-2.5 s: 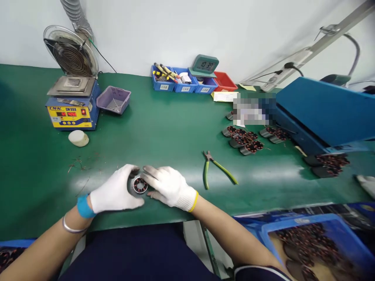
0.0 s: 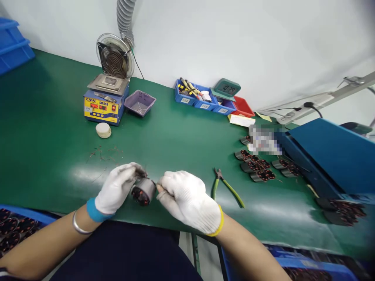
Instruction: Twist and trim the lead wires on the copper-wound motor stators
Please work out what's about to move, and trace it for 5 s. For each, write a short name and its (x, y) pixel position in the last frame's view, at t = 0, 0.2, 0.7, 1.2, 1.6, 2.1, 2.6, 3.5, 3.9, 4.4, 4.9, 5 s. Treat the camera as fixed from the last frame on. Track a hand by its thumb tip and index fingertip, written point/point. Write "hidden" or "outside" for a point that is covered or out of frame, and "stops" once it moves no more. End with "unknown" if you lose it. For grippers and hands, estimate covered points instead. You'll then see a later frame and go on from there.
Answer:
copper-wound motor stator: (143, 192) (149, 188) (149, 185) (152, 181) (152, 180) (148, 178) (152, 184) (151, 183) stops
right hand: (156, 190)/(164, 195) (156, 191)/(162, 193) (155, 188)/(160, 192) (179, 215)/(179, 223) (158, 170)/(157, 152) (159, 183)/(160, 162) (163, 183)/(158, 173) (166, 175)/(162, 175) (160, 169)/(159, 168) (163, 191)/(163, 168) (169, 174)/(170, 165) (159, 197)/(157, 190)

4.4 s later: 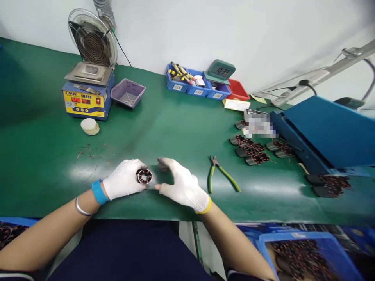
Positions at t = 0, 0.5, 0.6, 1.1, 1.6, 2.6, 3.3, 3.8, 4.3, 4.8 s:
copper-wound motor stator: (144, 176) (144, 177) (144, 177) (145, 179) (146, 179) (153, 198) (148, 201) (147, 190) (147, 182) (143, 181)
left hand: (147, 182)/(146, 173) (145, 183)/(147, 174) (146, 182)/(147, 174) (147, 184)/(147, 174) (151, 181)/(151, 172) (148, 224)/(143, 227) (147, 224)/(140, 222) (144, 210)/(149, 195) (148, 185)/(147, 181) (148, 186)/(143, 176)
right hand: (157, 185)/(156, 162) (163, 168)/(163, 158) (154, 192)/(151, 185) (158, 184)/(157, 180) (158, 183)/(155, 184) (162, 197)/(162, 200) (158, 198)/(160, 202) (161, 195)/(161, 200) (156, 190)/(153, 187) (150, 187)/(150, 178)

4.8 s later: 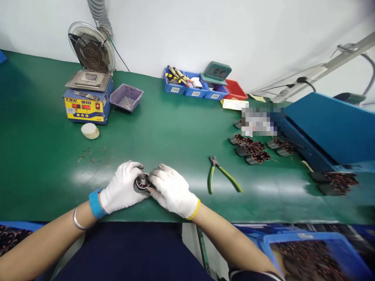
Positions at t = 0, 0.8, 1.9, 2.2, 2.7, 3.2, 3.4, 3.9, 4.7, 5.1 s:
left hand: (147, 187)/(142, 178) (147, 187)/(146, 177) (148, 187)/(146, 176) (149, 186)/(151, 181) (140, 192)/(150, 173) (147, 189)/(154, 178) (148, 188)/(154, 177) (147, 184)/(150, 178) (147, 195)/(150, 186) (148, 189)/(151, 182)
right hand: (149, 188)/(149, 180) (151, 196)/(149, 176) (157, 180)/(154, 181) (156, 181)/(153, 182) (155, 183)/(153, 176) (162, 184)/(158, 177) (159, 182)/(154, 176) (159, 182)/(156, 185) (160, 186)/(159, 190) (154, 185)/(156, 189)

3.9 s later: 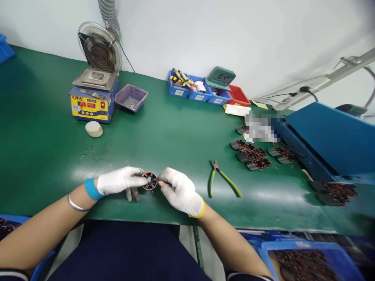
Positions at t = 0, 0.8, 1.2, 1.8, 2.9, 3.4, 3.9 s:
left hand: (149, 184)/(152, 179) (149, 196)/(152, 187) (149, 190)/(152, 183) (149, 192)/(147, 181) (149, 189)/(141, 182) (151, 187)/(141, 182) (151, 186)/(142, 180)
right hand: (160, 183)/(157, 186) (161, 187)/(160, 191) (156, 187)/(157, 190) (156, 183)/(149, 177) (171, 174)/(165, 179) (166, 177)/(159, 181) (175, 166)/(168, 167)

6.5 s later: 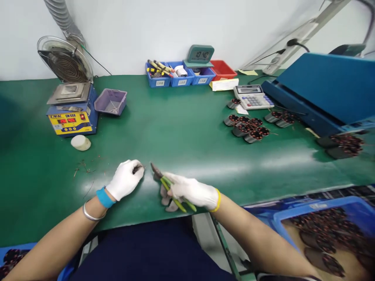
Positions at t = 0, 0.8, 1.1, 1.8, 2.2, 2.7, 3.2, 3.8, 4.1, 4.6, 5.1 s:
copper-wound motor stator: (137, 169) (131, 179) (127, 186) (133, 185) (133, 185) (134, 184) (135, 185) (135, 185) (137, 184) (137, 178) (136, 177)
green-handled cutting pliers: (170, 190) (169, 180) (173, 178) (171, 176) (169, 177) (169, 177) (169, 177) (169, 177) (177, 175) (179, 175) (171, 201)
left hand: (142, 168)/(142, 172) (137, 180)/(139, 163) (126, 170)/(124, 157) (139, 186)/(137, 170) (133, 183)/(134, 182) (134, 184)/(135, 182) (133, 184)/(134, 183) (137, 184)/(135, 179) (142, 183)/(138, 179) (143, 178)/(138, 177) (141, 177)/(139, 175)
right hand: (171, 191)/(158, 176) (168, 187)/(159, 173) (173, 185)/(163, 171) (175, 183)/(175, 163) (143, 180)/(144, 186) (142, 186)/(143, 185) (144, 179)/(148, 185) (161, 162)/(161, 168) (185, 189)/(191, 159) (187, 181)/(187, 171) (173, 211)/(157, 191)

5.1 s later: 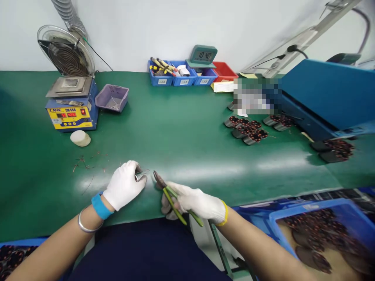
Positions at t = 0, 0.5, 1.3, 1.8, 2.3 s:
copper-wound motor stator: (137, 175) (138, 175) (130, 182) (210, 142) (264, 143)
green-handled cutting pliers: (173, 199) (164, 193) (174, 179) stops
left hand: (142, 175)/(139, 172) (141, 174)/(139, 173) (109, 160)/(102, 153) (118, 162)/(114, 157) (128, 165)/(124, 160)
right hand: (174, 209)/(158, 189) (162, 202)/(153, 190) (145, 190)/(143, 171) (207, 145)/(210, 144) (180, 127)/(190, 114)

